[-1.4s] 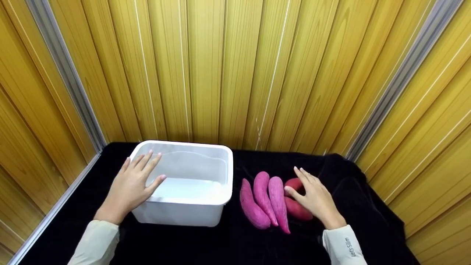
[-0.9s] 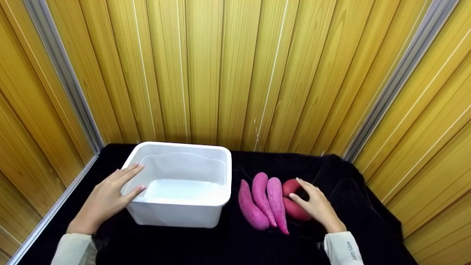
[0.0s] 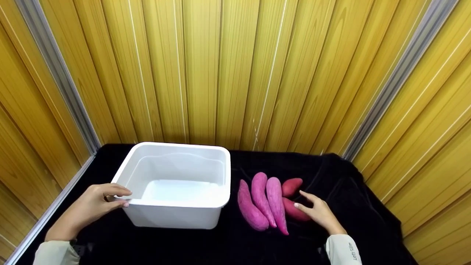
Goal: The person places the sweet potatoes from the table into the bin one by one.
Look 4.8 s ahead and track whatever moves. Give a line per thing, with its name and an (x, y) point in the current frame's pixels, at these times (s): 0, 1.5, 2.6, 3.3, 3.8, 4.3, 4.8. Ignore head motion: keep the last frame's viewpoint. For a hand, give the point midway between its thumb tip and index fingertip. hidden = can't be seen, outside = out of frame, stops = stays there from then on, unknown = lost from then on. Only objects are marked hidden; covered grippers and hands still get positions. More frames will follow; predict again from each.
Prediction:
short dark red sweet potato: (295, 211) (295, 209) (295, 209) (294, 208) (295, 206) (297, 202) (297, 198)
right hand: (301, 199) (302, 210) (301, 212) (302, 212) (304, 211) (306, 206) (306, 201)

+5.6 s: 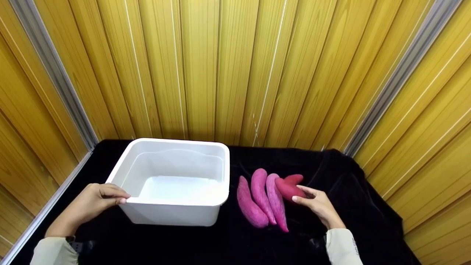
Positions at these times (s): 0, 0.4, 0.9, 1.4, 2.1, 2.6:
short dark red sweet potato: (291, 191) (284, 186) (279, 181) (271, 175) (258, 167) (248, 161)
right hand: (299, 194) (294, 190) (288, 184) (280, 179) (267, 170) (256, 164)

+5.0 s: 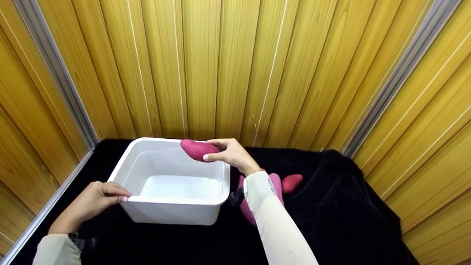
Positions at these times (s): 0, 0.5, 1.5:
short dark red sweet potato: (199, 151) (197, 151) (193, 195)

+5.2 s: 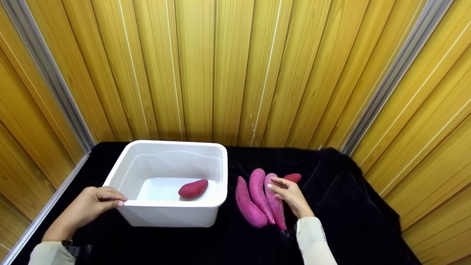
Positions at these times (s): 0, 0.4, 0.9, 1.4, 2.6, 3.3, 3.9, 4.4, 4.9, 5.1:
long pink-purple sweet potato: (274, 199) (274, 199) (274, 199) (274, 199) (273, 199) (274, 199) (274, 197) (275, 193) (270, 189) (267, 186)
right hand: (274, 184) (280, 189) (284, 195) (281, 202) (281, 202) (281, 203) (283, 200) (283, 197) (279, 192) (276, 190)

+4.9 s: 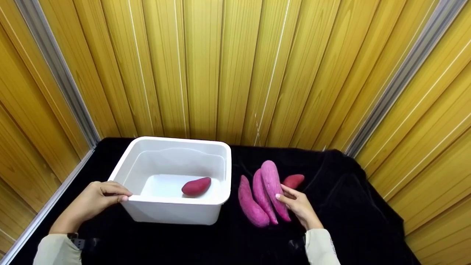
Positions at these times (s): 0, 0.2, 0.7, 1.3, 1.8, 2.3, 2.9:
long pink-purple sweet potato: (274, 188) (271, 186) (266, 182) (260, 175) (255, 170) (251, 163) (243, 157)
right hand: (282, 193) (279, 190) (275, 186) (269, 181) (266, 176) (261, 169) (253, 164)

